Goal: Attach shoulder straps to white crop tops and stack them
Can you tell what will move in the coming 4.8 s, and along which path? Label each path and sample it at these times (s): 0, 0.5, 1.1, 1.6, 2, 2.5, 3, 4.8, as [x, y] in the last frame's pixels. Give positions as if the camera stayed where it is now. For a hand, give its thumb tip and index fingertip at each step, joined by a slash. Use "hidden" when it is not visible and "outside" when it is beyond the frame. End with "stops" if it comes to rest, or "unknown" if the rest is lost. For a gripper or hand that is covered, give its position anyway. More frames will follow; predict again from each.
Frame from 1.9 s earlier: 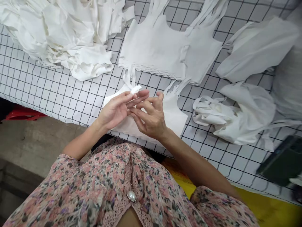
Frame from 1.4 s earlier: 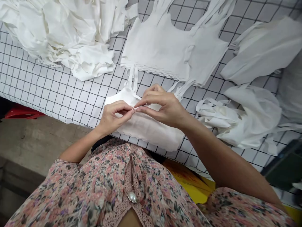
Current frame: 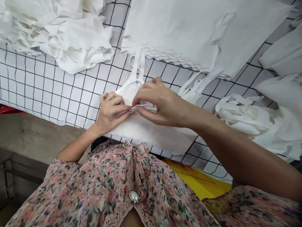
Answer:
white crop top with straps: [149, 128] [152, 129] [152, 127] [151, 127] [150, 129] [149, 128] [150, 123] [147, 118]
left hand: [134, 112]/[133, 111] [134, 114]/[133, 113] [133, 113]/[132, 112] [133, 113]/[132, 112] [132, 112]/[130, 112] [133, 110]/[129, 107] [126, 124]/[133, 108] [152, 124]/[176, 112]
right hand: [135, 107]/[137, 110] [135, 108]/[139, 114] [135, 105]/[136, 110] [135, 106]/[138, 112] [133, 107]/[132, 112] [129, 104]/[130, 104] [126, 62]/[128, 63] unknown

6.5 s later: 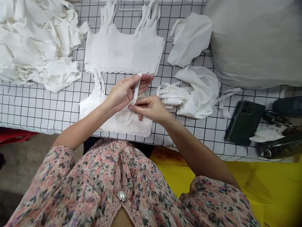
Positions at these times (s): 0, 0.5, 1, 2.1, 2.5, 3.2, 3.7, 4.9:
left hand: [141, 76]/[148, 80] [139, 104]/[136, 105] [130, 107]/[128, 102] [130, 109]/[129, 112] [129, 110]/[129, 112] [131, 110]/[128, 112] [130, 125]/[133, 109] [99, 122]/[90, 103]
right hand: [126, 109]/[133, 110] [140, 95]/[142, 93] [136, 100]/[135, 102] [131, 108]/[130, 110] [132, 108]/[131, 110] [135, 107]/[138, 110] [130, 71]/[135, 72] [147, 121]/[154, 106]

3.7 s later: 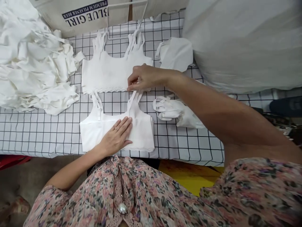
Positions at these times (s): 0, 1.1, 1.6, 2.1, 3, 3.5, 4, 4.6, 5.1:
white crop top with straps: [118, 132] [114, 141] stops
white crop top with straps: [179, 112] [179, 112] [203, 89] hidden [165, 94] [144, 70] [145, 68] hidden hidden
left hand: [133, 141]/[133, 125] [102, 141]/[90, 122] [109, 139]/[110, 124] unknown
right hand: [125, 90]/[131, 89] [149, 136]/[153, 120] [238, 60]/[242, 70] unknown

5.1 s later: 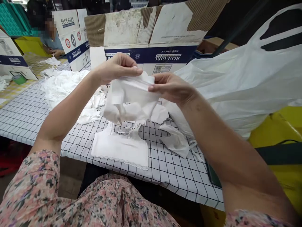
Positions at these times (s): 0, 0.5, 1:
white crop top with straps: [131, 96] [139, 92] [126, 104]
left hand: [143, 73]/[135, 79] [107, 65]/[101, 71] [138, 80]/[132, 82]
right hand: [145, 91]/[142, 87] [177, 78]/[177, 83] [137, 91]/[135, 84]

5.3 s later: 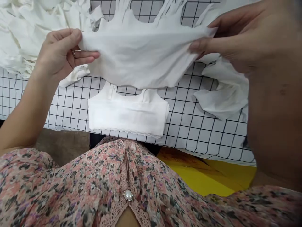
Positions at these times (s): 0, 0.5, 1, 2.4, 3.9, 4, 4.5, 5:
white crop top with straps: [139, 58] [130, 97] [130, 110] [128, 114] [123, 119] [123, 117] [124, 115] [125, 117]
left hand: [77, 34]/[86, 43] [97, 107]/[99, 106] [95, 124]/[100, 123] [116, 126]/[118, 110] [97, 56]/[104, 54] [102, 45]/[109, 49] [111, 55]/[112, 57] [110, 56]/[110, 59]
right hand: [192, 39]/[205, 32] [168, 103]/[167, 105] [165, 127]/[160, 128] [158, 124]/[162, 116] [105, 26]/[93, 28] [104, 30]/[95, 34] [109, 41]/[108, 51] [124, 51]/[131, 55]

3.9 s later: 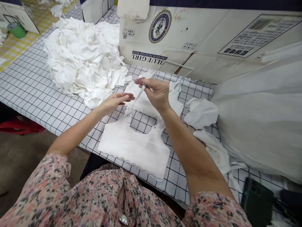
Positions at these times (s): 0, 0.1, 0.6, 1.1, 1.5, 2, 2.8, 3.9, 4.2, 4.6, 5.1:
left hand: [129, 97]/[133, 97] [135, 93]/[138, 96] [137, 99]/[137, 101] [137, 100]/[136, 102] [138, 106]/[136, 107] [140, 84]/[142, 98] [132, 116]/[134, 117] [127, 113]/[129, 118] [137, 101]/[137, 107] [137, 98]/[136, 105] [131, 122]/[129, 123]
right hand: [142, 86]/[134, 84] [141, 87]/[134, 87] [142, 94]/[136, 97] [149, 101]/[151, 105] [139, 112]/[135, 114] [146, 87]/[146, 92] [137, 116]/[130, 115] [133, 113]/[136, 115] [139, 118]/[140, 121] [132, 124]/[135, 127] [131, 117]/[132, 119]

